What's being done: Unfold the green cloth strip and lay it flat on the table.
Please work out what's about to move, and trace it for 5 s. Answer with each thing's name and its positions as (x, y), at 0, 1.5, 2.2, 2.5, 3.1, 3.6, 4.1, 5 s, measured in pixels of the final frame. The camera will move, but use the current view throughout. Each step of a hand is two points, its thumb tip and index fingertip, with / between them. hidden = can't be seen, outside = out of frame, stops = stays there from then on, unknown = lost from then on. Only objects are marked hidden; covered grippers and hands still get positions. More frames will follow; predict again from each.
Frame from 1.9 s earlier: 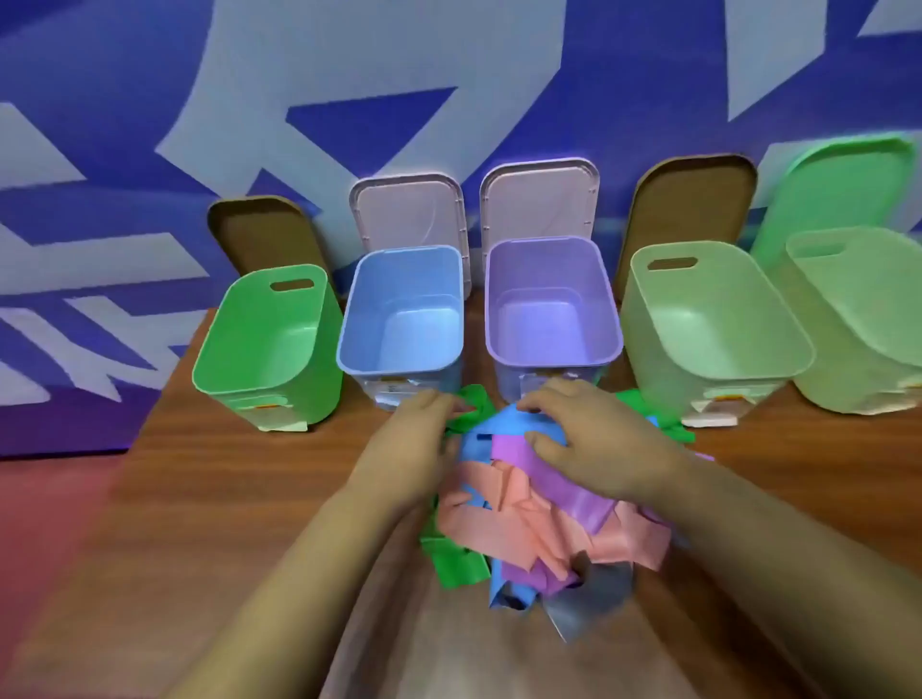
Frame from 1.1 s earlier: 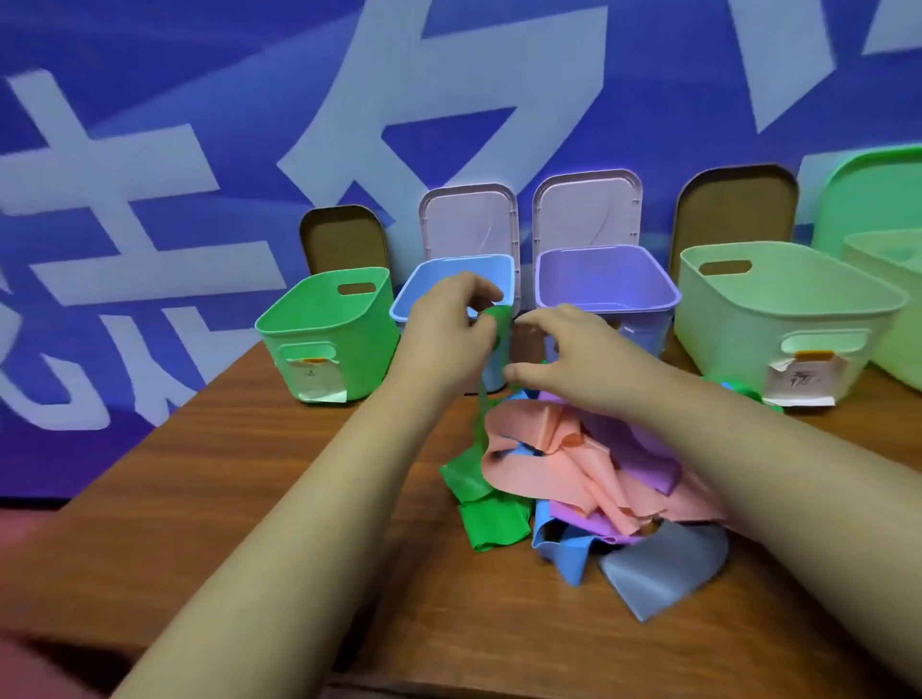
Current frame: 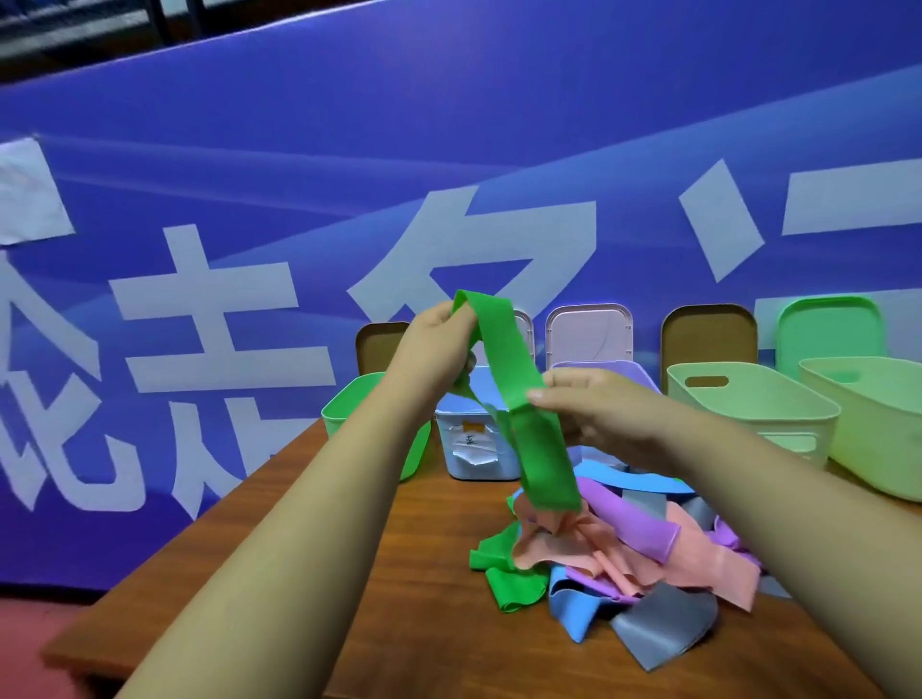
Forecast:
green cloth strip: (521, 404) (537, 419) (454, 399) (419, 458) (293, 554) (284, 581) (312, 566) (312, 566)
green cloth strip: (497, 549) (497, 549) (497, 549) (497, 549) (497, 549) (497, 549) (497, 549) (496, 498)
left hand: (487, 307)/(478, 328) (485, 337)/(502, 350) (490, 449)/(490, 441) (427, 568)/(432, 553) (272, 648)/(268, 609) (267, 653)/(257, 613) (352, 573)/(347, 569) (477, 480)/(483, 474)
right hand: (523, 399)/(524, 413) (523, 303)/(521, 308) (461, 256)/(465, 270) (436, 309)/(437, 323) (359, 442)/(360, 450) (353, 467)/(357, 483) (414, 455)/(414, 461) (540, 532)/(546, 548)

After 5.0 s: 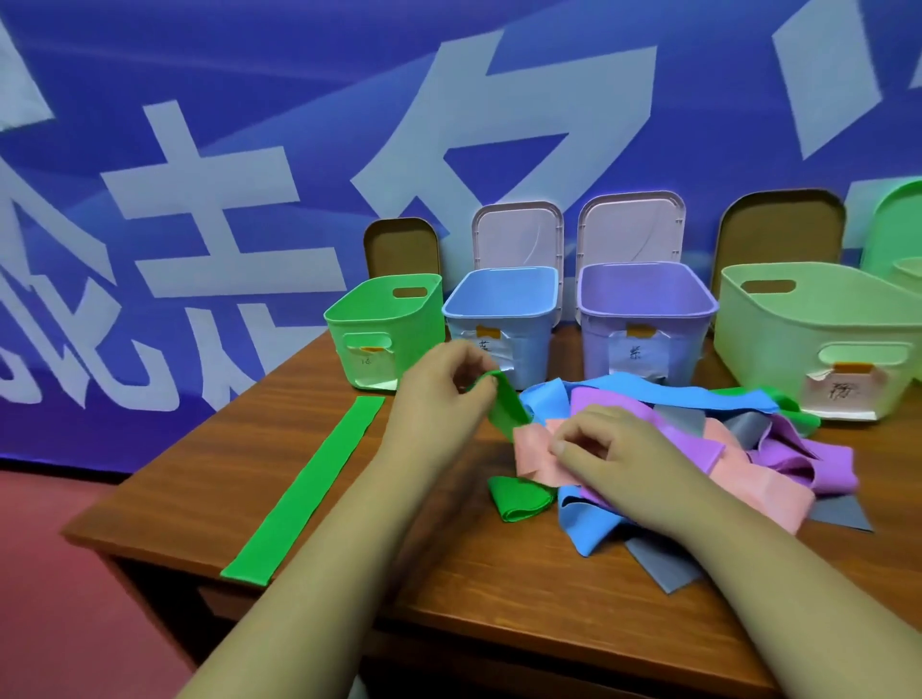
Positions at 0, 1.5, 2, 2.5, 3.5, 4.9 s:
green cloth strip: (506, 406) (528, 417) (512, 403) (502, 312) (403, 424) (293, 481)
left hand: (485, 386)/(491, 380) (562, 355)/(558, 311) (545, 355)/(524, 314) (511, 404)/(513, 393) (351, 501)/(338, 467) (241, 580)/(232, 563)
right hand: (555, 444)/(560, 461) (578, 338)/(575, 342) (552, 324)/(550, 329) (542, 172)/(545, 185) (492, 292)/(483, 298) (374, 388)/(372, 392)

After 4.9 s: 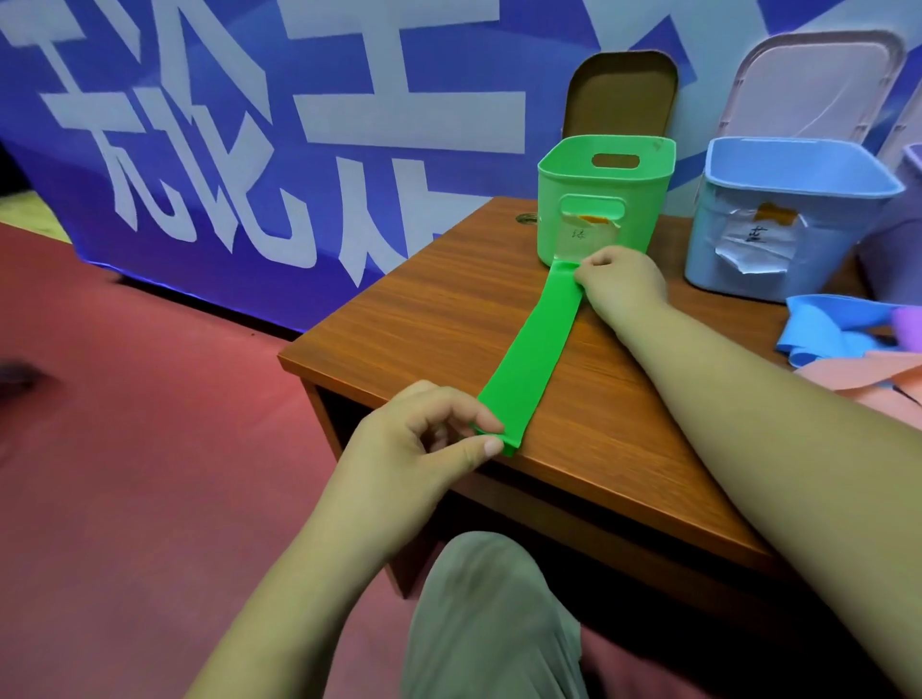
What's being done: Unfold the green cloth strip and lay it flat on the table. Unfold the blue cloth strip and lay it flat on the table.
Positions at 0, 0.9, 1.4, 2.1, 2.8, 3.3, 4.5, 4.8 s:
green cloth strip: (536, 353) (530, 361) (530, 360) (530, 363) (530, 353) (570, 347) stops
green cloth strip: (820, 437) (820, 437) (820, 437) (820, 437) (820, 437) (820, 437) (892, 292) outside
left hand: (498, 447)/(497, 428) (492, 455)/(496, 436) (491, 456)/(497, 434) (485, 457)/(493, 437) (477, 438)/(486, 422) (643, 418)/(647, 419) (912, 131)/(920, 128) outside
right hand: (585, 268)/(578, 273) (574, 266)/(575, 269) (577, 269)/(576, 272) (596, 272)/(591, 284) (596, 273)/(587, 267) (685, 257)/(677, 266) outside outside

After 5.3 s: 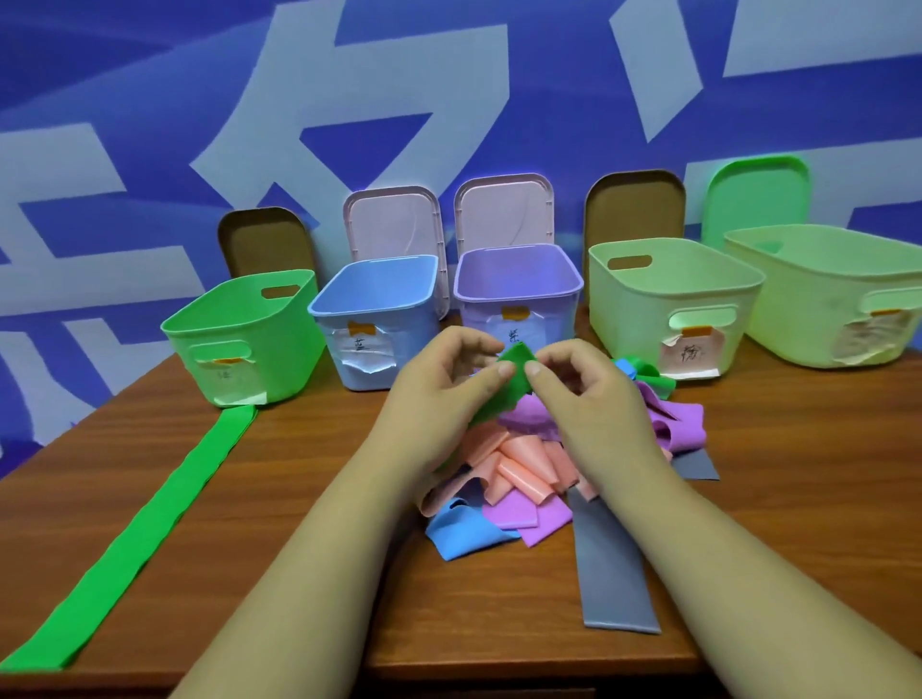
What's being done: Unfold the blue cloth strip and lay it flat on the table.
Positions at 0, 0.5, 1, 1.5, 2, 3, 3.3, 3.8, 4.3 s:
green cloth strip: (503, 383) (540, 358) (538, 304) (438, 335) (305, 421) (161, 487) (162, 504) (171, 517) (176, 520)
left hand: (505, 368)/(499, 352) (437, 401)/(465, 375) (439, 361)/(451, 345) (383, 406)/(386, 382) (211, 543)/(204, 525) outside outside (10, 675)/(5, 652) (15, 683)/(17, 649)
right hand: (531, 368)/(533, 372) (627, 332)/(622, 333) (653, 260)/(648, 258) (549, 192)/(544, 194) (404, 273)/(395, 275) (232, 376)/(231, 381) (230, 392)/(229, 398) (241, 395)/(239, 402) (239, 398)/(238, 393)

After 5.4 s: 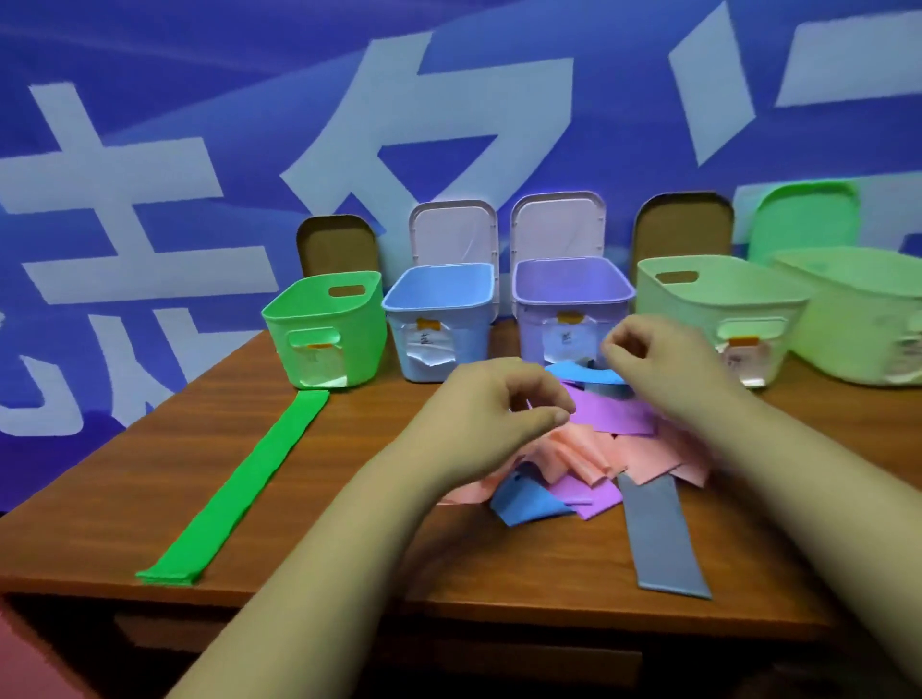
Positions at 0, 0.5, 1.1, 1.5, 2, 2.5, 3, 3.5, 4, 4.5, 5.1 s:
blue cloth strip: (583, 373) (583, 373) (583, 373) (583, 373) (583, 373) (608, 370) (618, 361) (601, 378) (599, 399) (625, 377) (605, 330)
purple cloth strip: (608, 412) (617, 421) (620, 411) (612, 379) (571, 401) stops
left hand: (557, 416)/(564, 414) (641, 430)/(629, 405) (645, 399)/(639, 383) (609, 397)/(607, 377) (627, 406)/(627, 400) (622, 387)/(605, 377) (627, 353)/(631, 322) (599, 355)/(602, 355) (585, 397)/(613, 384) (607, 365)/(603, 373) (584, 352)/(590, 342)
right hand: (611, 350)/(607, 358) (700, 362)/(694, 367) (644, 387)/(645, 403) (664, 363)/(659, 385) (680, 390)/(670, 364) (657, 379)/(668, 385) (642, 377)/(649, 369) (642, 380)/(654, 375) (631, 401)/(634, 397) (614, 397)/(636, 382) (647, 313)/(636, 311)

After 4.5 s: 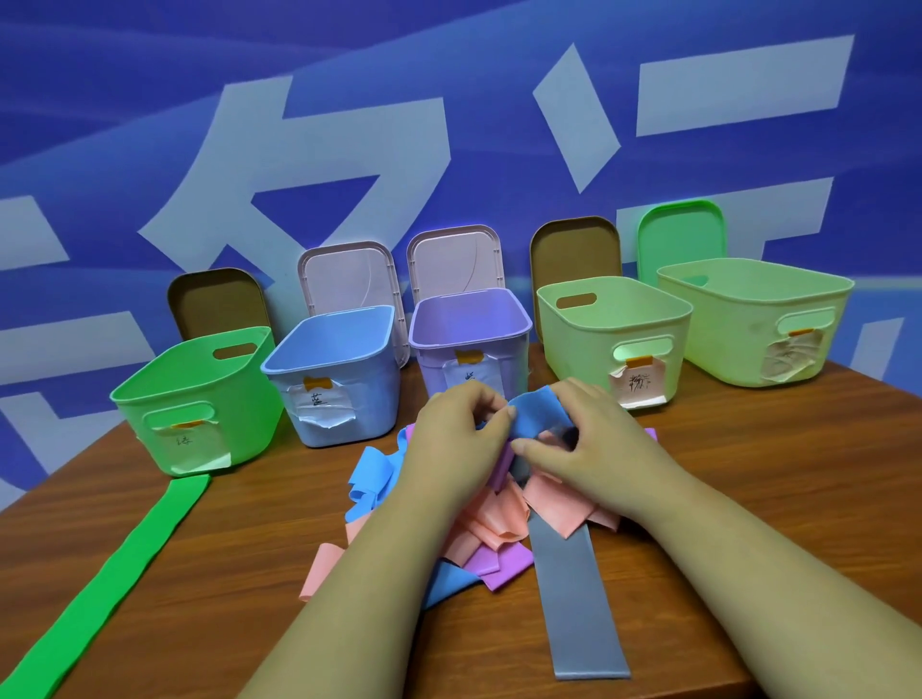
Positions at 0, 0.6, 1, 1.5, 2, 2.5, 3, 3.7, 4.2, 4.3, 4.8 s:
blue cloth strip: (534, 412) (473, 351) (413, 238) (361, 120) outside outside outside outside stops
blue cloth strip: (373, 480) (373, 480) (373, 480) (373, 480) (373, 480) (373, 480) (373, 480) (367, 471) (357, 414) (352, 388) (364, 334)
left hand: (507, 407)/(504, 417) (484, 396)/(489, 384) (454, 379)/(459, 377) (440, 387)/(442, 399) (240, 558)/(253, 549) (180, 687)/(159, 641) (188, 679)/(175, 638) (177, 636)/(172, 632) (297, 516)/(303, 506) (342, 467)/(326, 449) (360, 439)/(356, 453)
right hand: (516, 443)/(539, 422) (535, 351)/(523, 350) (509, 217)/(494, 219) (497, 78)/(477, 73) (379, 274)/(376, 261) (305, 411)/(301, 405) (294, 449)/(292, 438) (333, 457)/(329, 457) (330, 336)/(324, 339) (331, 302)/(327, 305) (338, 174)/(331, 182)

